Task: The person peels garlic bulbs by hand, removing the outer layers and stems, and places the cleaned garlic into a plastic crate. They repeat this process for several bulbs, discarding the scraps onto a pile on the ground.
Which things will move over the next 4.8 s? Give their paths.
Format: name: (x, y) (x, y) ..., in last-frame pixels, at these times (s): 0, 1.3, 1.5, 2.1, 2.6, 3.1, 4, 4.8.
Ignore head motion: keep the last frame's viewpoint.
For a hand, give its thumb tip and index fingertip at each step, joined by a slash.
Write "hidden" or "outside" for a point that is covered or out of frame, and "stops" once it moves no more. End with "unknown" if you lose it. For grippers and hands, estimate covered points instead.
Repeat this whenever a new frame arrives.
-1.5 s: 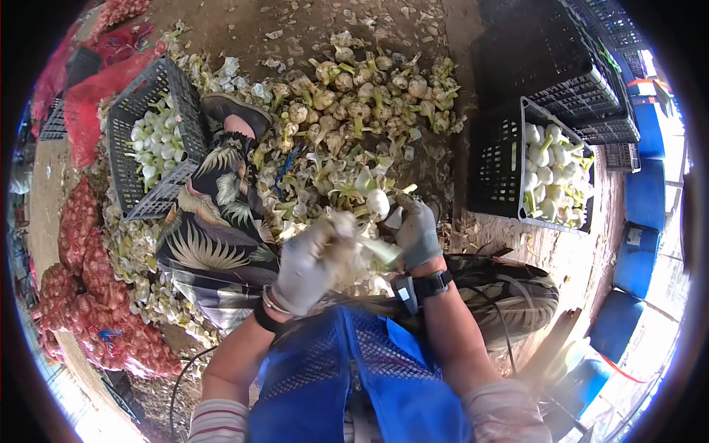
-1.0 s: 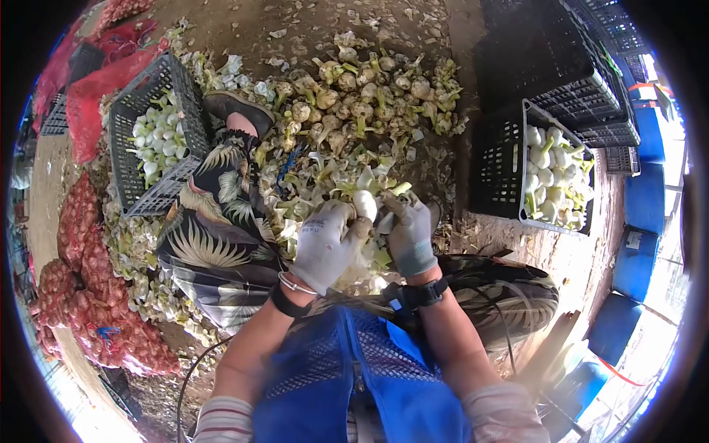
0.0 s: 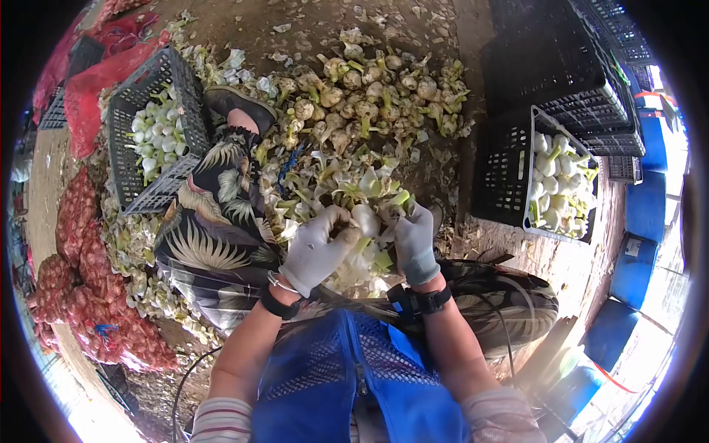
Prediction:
garlic bulb with green stem: hidden (311, 198) (314, 205) (302, 244) (323, 239) (351, 215) (355, 237) (343, 230)
left hand: (349, 225)/(351, 223) (321, 219)/(308, 183) (323, 224)/(308, 187) (293, 218)/(318, 230) (311, 216)/(328, 204) (320, 225)/(323, 210) (329, 233)/(335, 217) (335, 237)/(346, 218)
right hand: (387, 206)/(379, 198) (341, 185)/(338, 176) (343, 197)/(340, 187) (335, 230)/(326, 204) (346, 225)/(339, 205) (368, 223)/(370, 200) (372, 226)/(368, 208) (359, 236)/(362, 214)

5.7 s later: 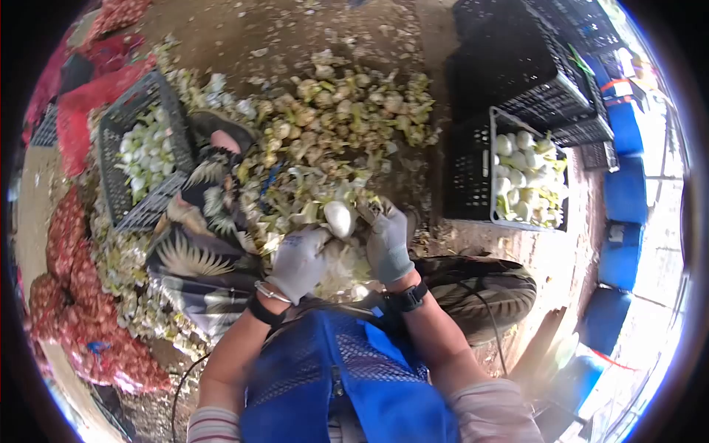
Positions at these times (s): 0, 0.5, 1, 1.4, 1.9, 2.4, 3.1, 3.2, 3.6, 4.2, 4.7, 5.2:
garlic bulb with green stem: hidden hidden hidden hidden (277, 168) (296, 195) (282, 232) (283, 239) (289, 240) (309, 209) (286, 224) (277, 241)
left hand: (334, 247)/(327, 239) (358, 247)/(358, 239) (336, 239)/(335, 238) (314, 217)/(307, 217) (288, 189)/(273, 166) (307, 212)/(289, 181) (267, 217)/(293, 217) (275, 227)/(296, 228) (278, 224)/(304, 219) (269, 242)/(263, 223) (265, 235)/(271, 220) (260, 248)/(261, 227)
right hand: (372, 200)/(368, 196) (207, 288)/(182, 273) (202, 271)/(186, 267) (274, 153)/(266, 136) (298, 158)/(296, 157) (334, 193)/(326, 182) (324, 229)/(306, 208) (323, 235)/(305, 213) (324, 220)/(314, 202) (329, 208)/(328, 201) (315, 235)/(297, 217) (298, 235)/(290, 222)

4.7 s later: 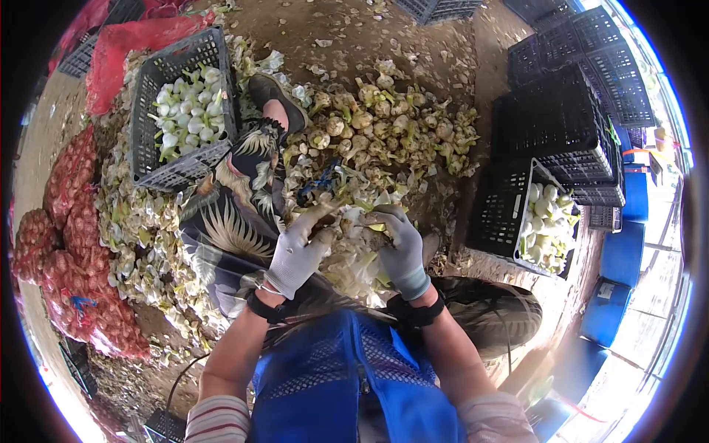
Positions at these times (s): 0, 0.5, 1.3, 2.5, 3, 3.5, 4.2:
garlic bulb with green stem: (352, 225) (344, 239) (373, 221) (486, 201) hidden hidden hidden
garlic bulb with green stem: (333, 126) (333, 126) (333, 126) (333, 126) (333, 126) (332, 125) (334, 205)
left hand: (326, 230)/(334, 217) (324, 243)/(329, 222) (354, 233)/(345, 237) (361, 249)/(357, 241) (344, 226)/(337, 226) (322, 187)/(322, 183) (344, 218)/(337, 197)
right hand: (379, 241)/(369, 220) (368, 238)/(363, 224) (399, 218)/(389, 207) (507, 214)/(508, 205) (371, 207)/(366, 198) (338, 139)/(330, 126) (367, 209)/(361, 195)

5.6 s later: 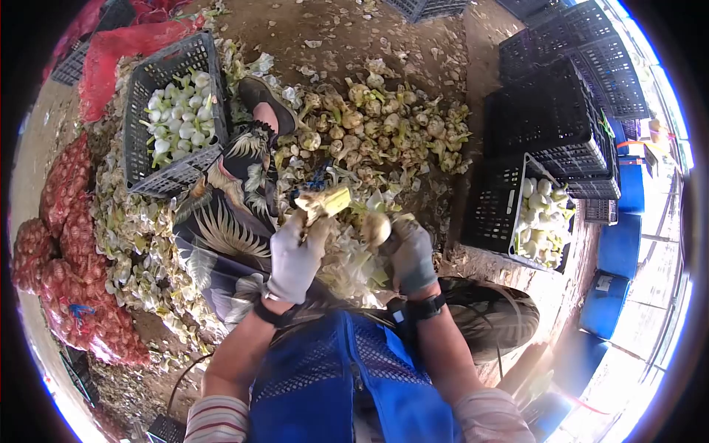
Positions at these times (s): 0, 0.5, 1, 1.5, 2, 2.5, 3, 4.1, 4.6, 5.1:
garlic bulb with green stem: (376, 228) (352, 227) (385, 225) (373, 231) (378, 232) hidden hidden hidden hidden hidden
garlic bulb with green stem: (309, 141) (309, 141) (309, 141) (309, 141) (309, 141) (309, 141) (308, 171) (339, 253) (353, 231) (363, 220)
left hand: (320, 218)/(321, 215) (343, 231)/(352, 218) (358, 279)/(350, 276) (367, 239)/(368, 242) (368, 248)/(370, 250) (328, 207)/(329, 200) (312, 185)/(289, 167) (340, 226)/(356, 227) (348, 227)/(348, 211) (374, 229)/(366, 206)
right hand: (392, 220)/(383, 211) (364, 241)/(360, 221) (408, 212)/(402, 209) (399, 216)/(391, 211) (405, 217)/(401, 208) (401, 160)/(398, 151) (324, 153)/(316, 143) (378, 223)/(357, 200) (376, 218)/(371, 203) (393, 213)/(390, 203)

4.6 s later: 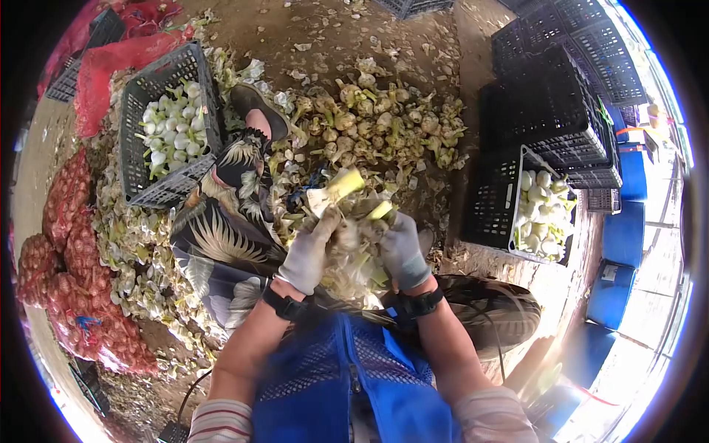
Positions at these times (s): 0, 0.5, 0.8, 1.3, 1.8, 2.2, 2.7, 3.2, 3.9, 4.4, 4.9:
garlic bulb with green stem: (347, 234) (356, 223) (382, 218) (348, 226) (356, 255) (362, 245) (375, 233) (391, 221) (378, 233) (398, 221) hidden
left hand: (340, 231)/(340, 215) (363, 233)/(354, 209) (354, 258)/(345, 245) (355, 240)/(348, 215) (345, 226)/(370, 240) (335, 228)/(344, 224) (352, 238)/(347, 218) (362, 262)/(350, 267) (350, 243)/(344, 239) (362, 247)/(370, 243) (364, 238)/(353, 239)
right hand: (367, 221)/(362, 205) (385, 215)/(382, 204) (410, 209)/(405, 199) (377, 235)/(370, 222) (389, 218)/(385, 202) (378, 228)/(371, 215) (400, 230)/(389, 216) (419, 210)/(407, 201) (395, 226)/(390, 216) (406, 218)/(389, 205) (545, 222)/(553, 210)

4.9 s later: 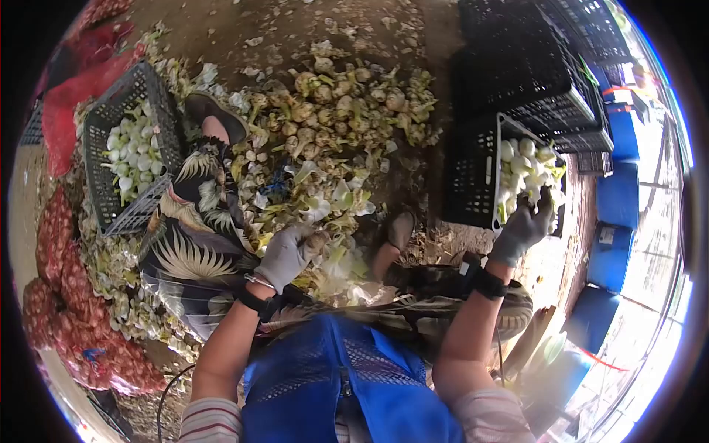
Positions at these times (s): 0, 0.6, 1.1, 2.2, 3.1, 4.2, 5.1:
garlic bulb with green stem: hidden (302, 130) (284, 195) (276, 244) (290, 251) (298, 239) (348, 232)
left hand: (325, 239)/(316, 241) (286, 202)/(285, 196) (292, 207)/(283, 185) (260, 236)/(279, 227) (263, 235)/(275, 217) (284, 249)/(275, 239) (258, 271)/(286, 257)
right hand: (531, 199)/(539, 185) (295, 149)/(295, 136) (308, 171)/(304, 169) (306, 253)/(297, 233) (323, 233)/(312, 217) (330, 256)/(320, 233) (332, 239)/(333, 221)

